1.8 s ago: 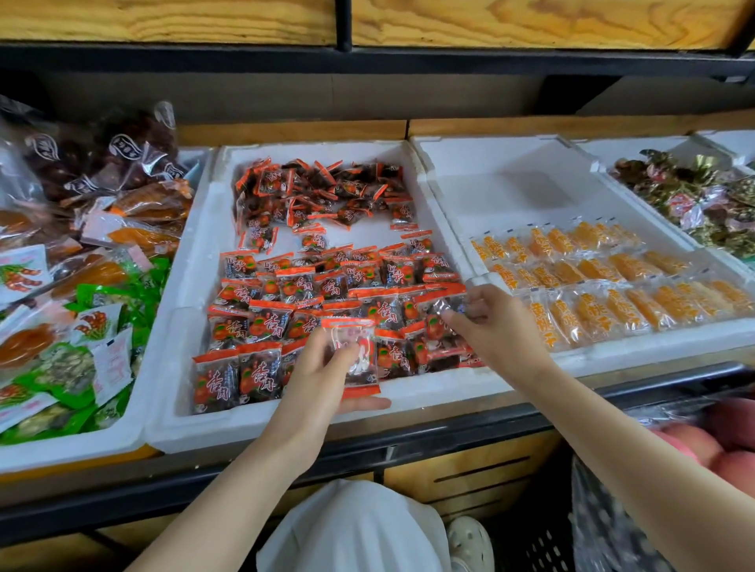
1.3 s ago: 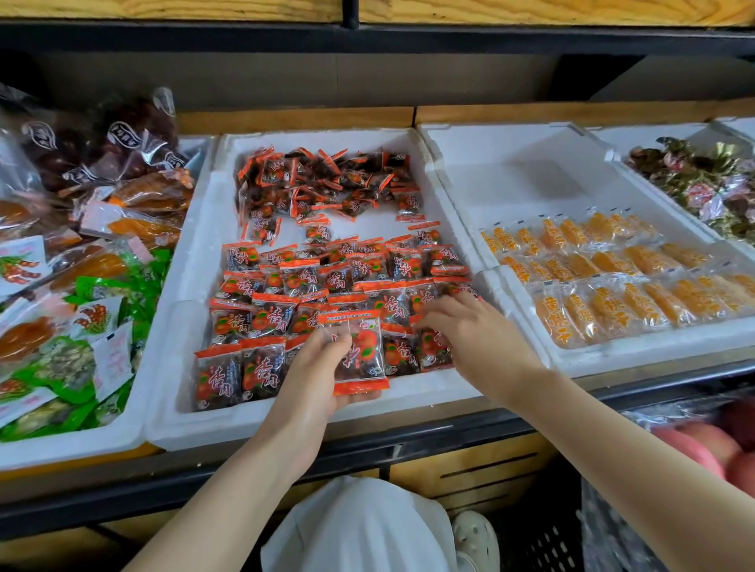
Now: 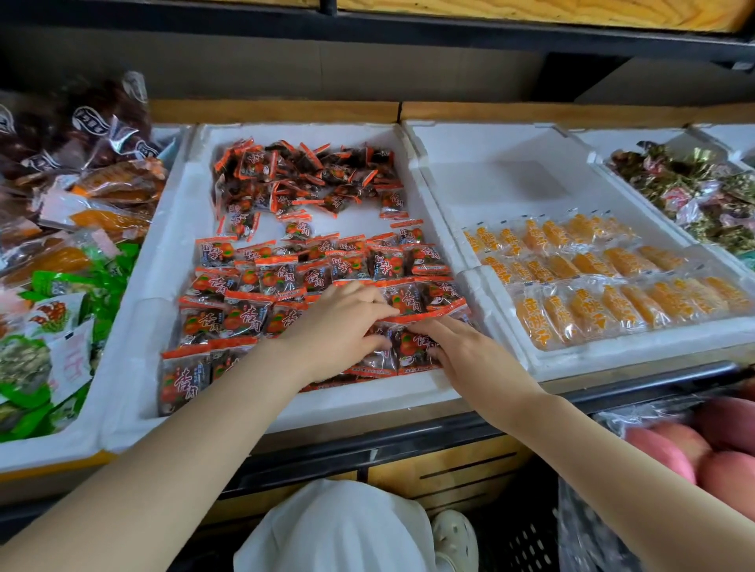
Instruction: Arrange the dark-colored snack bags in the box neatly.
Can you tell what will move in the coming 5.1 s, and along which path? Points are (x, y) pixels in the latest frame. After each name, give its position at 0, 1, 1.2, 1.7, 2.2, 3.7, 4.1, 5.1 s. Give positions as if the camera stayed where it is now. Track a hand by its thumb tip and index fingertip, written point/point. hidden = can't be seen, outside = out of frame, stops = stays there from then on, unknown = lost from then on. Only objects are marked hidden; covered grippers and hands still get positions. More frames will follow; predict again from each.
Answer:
dark snack bag with orange edges: (375, 354) (385, 368) (385, 368) hidden hidden hidden hidden hidden
dark snack bag with orange edges: hidden hidden hidden (306, 221) (282, 194) (189, 200) (203, 202) (140, 173)
dark snack bag with orange edges: hidden hidden hidden hidden hidden (293, 189) (247, 193) (189, 180)
left hand: (395, 337)/(407, 300) (330, 228)/(329, 212) (305, 217)/(299, 206) (313, 238)/(299, 218) (295, 200)/(289, 188) (216, 187)/(213, 183) (207, 184)/(220, 185) (187, 170)/(158, 165)
right hand: (431, 344)/(402, 314) (386, 233)/(380, 212) (364, 223)/(366, 196) (357, 191)/(367, 191) (353, 191)/(356, 187) (283, 185)/(288, 181) (237, 186)/(248, 164) (245, 222)/(254, 227)

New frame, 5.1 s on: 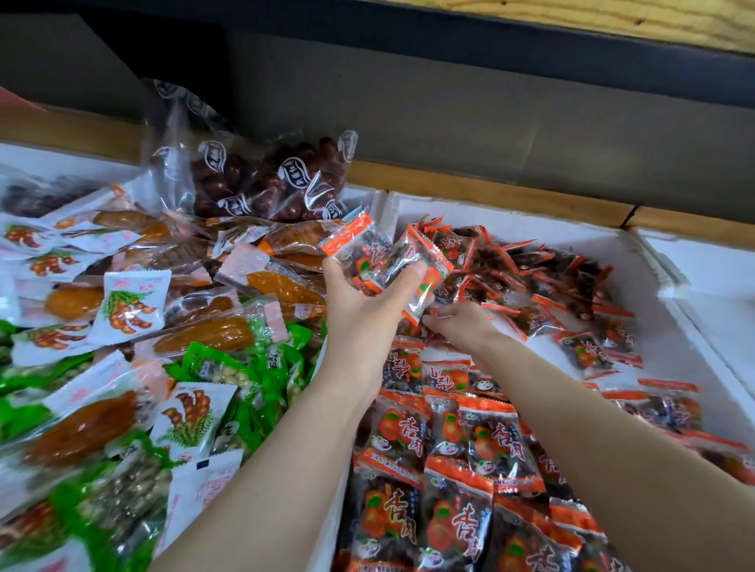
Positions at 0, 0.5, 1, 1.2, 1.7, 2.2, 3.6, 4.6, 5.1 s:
dark snack bag with orange edges: (357, 251) (368, 256) (385, 252) (366, 269) (259, 339) (268, 382) outside hidden outside
dark snack bag with orange edges: (414, 271) (422, 274) (437, 278) (420, 304) (330, 374) (348, 427) outside outside outside
dark snack bag with orange edges: hidden (460, 314) (458, 431) (460, 442) (402, 496) (389, 511) (396, 547) stops
left hand: (430, 263)/(373, 241) (442, 268)/(368, 241) (461, 278)/(396, 246) (441, 311)/(384, 266) (349, 369)/(281, 318) (384, 424)/(304, 372) outside unknown
right hand: (421, 316)/(426, 323) (472, 310)/(473, 318) (482, 463)/(471, 456) (457, 440)/(459, 460) (404, 474)/(446, 501) (403, 486)/(397, 465) outside outside unknown

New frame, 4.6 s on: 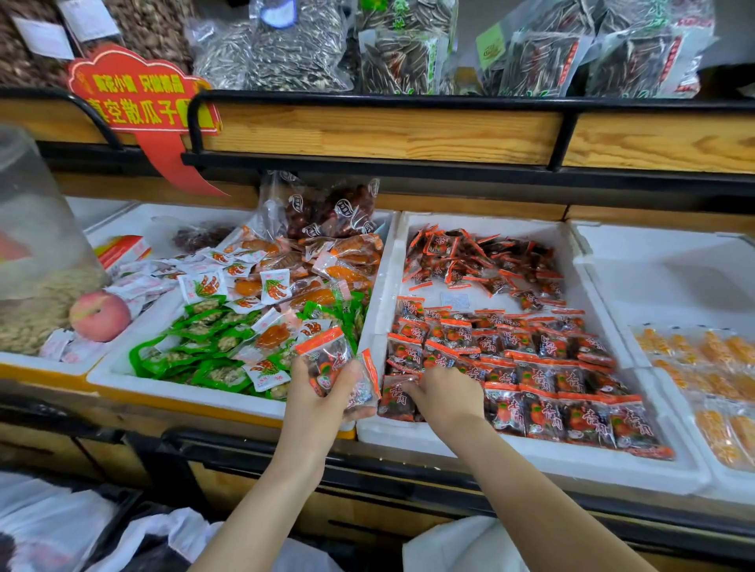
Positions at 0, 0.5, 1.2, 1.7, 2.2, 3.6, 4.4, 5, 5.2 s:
dark snack bag with orange edges: (326, 359) (381, 383) (367, 384) (391, 389) (453, 440) (460, 405) hidden hidden hidden
dark snack bag with orange edges: (362, 384) (408, 407) (440, 387) (433, 397) (470, 397) hidden hidden hidden hidden
left hand: (353, 361)/(334, 340) (383, 373)/(386, 363) (386, 386)/(370, 363) (402, 393)/(387, 377) (453, 454)/(453, 437) (451, 414)/(453, 372) (458, 303)/(461, 285) (462, 291)/(450, 256) (455, 287)/(449, 268)
right hand: (405, 377)/(426, 397) (410, 401)/(409, 411) (446, 378)/(448, 358) (438, 396)/(426, 369) (457, 443)/(453, 432) (475, 413)/(458, 374) (520, 300)/(517, 287) (486, 292)/(484, 269) (498, 287)/(489, 274)

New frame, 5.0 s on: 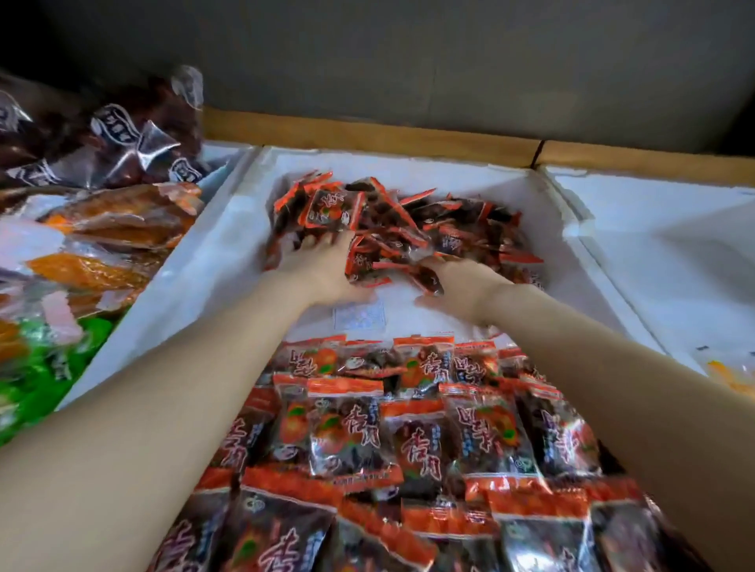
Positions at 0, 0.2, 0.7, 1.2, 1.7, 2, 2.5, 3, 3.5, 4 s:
bunch of dark snack bags: hidden (340, 257) (368, 238) (438, 346) hidden hidden hidden hidden hidden hidden
dark snack bag with orange edges: hidden (430, 276) (453, 235) (531, 290) (419, 413) hidden hidden hidden hidden hidden
left hand: (376, 294)/(353, 229) (363, 286)/(353, 251) (338, 238)/(355, 231) (443, 387)/(449, 293) unknown
right hand: (419, 294)/(414, 251) (440, 284)/(424, 260) (444, 244)/(436, 218) (509, 328)/(493, 236) unknown

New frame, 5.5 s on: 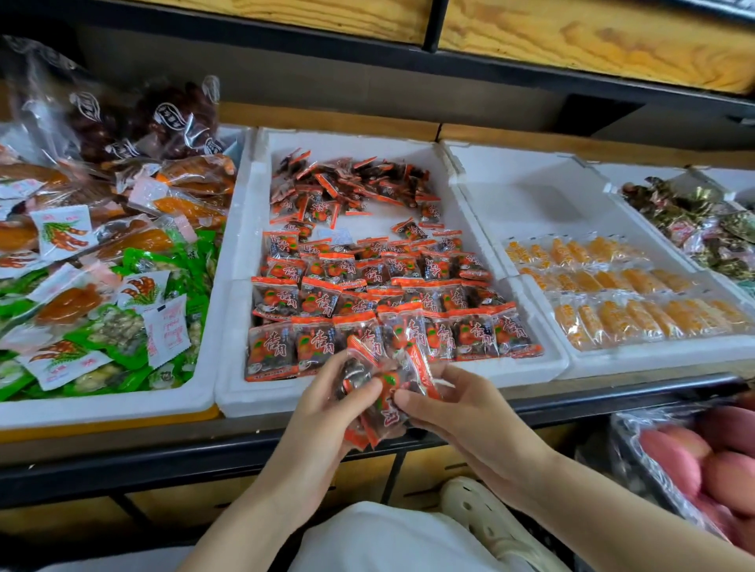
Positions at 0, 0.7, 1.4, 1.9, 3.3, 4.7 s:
bunch of dark snack bags: (368, 399) (388, 379) (420, 385) (437, 387) (455, 337) (455, 337)
dark snack bag with orange edges: (408, 377) (450, 326) (457, 333) (457, 333) hidden hidden
left hand: (386, 381)/(382, 345) (413, 376)/(407, 351) (422, 395)/(457, 366) (451, 383)/(446, 349) (467, 362)/(465, 311) (461, 371)/(457, 319)
right hand: (393, 396)/(390, 383) (457, 324)/(457, 321) (448, 346)/(422, 372) (473, 376)/(458, 339) (505, 308)/(512, 297) (510, 359)/(493, 315)

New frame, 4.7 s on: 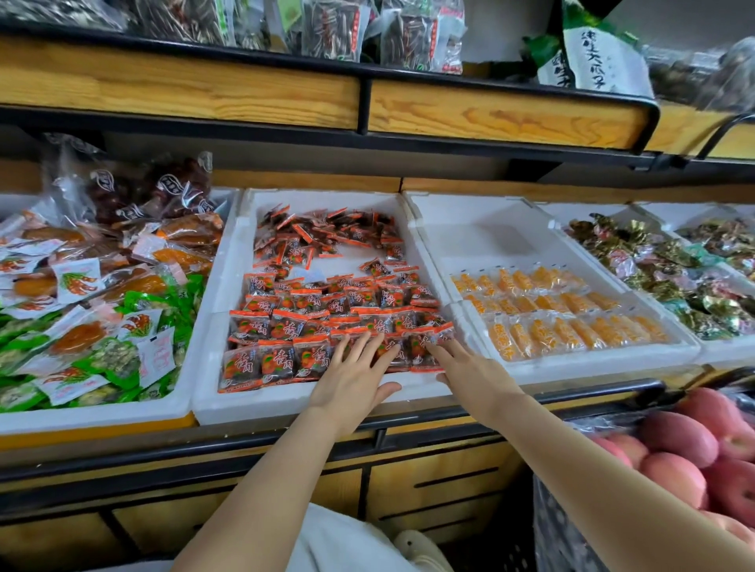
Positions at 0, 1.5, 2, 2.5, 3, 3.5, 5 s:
small bunch of dark snack bags: hidden (266, 236) (287, 236) (298, 258) (288, 267) (299, 271) (286, 258)
dark snack bag with orange edges: (375, 269) (370, 262) (337, 229) (317, 261) hidden hidden hidden
left hand: (399, 379)/(397, 337) (293, 278)/(269, 250) (289, 227)/(286, 226) (308, 245)/(302, 253) (285, 249)/(281, 257) (298, 252)/(294, 265) (281, 240)/(280, 247)
right hand: (440, 367)/(426, 332) (367, 274)/(376, 263) (332, 231)/(336, 233) (314, 255)/(319, 254) (310, 253)/(320, 230) (324, 233)/(331, 230) (341, 246)/(350, 241)

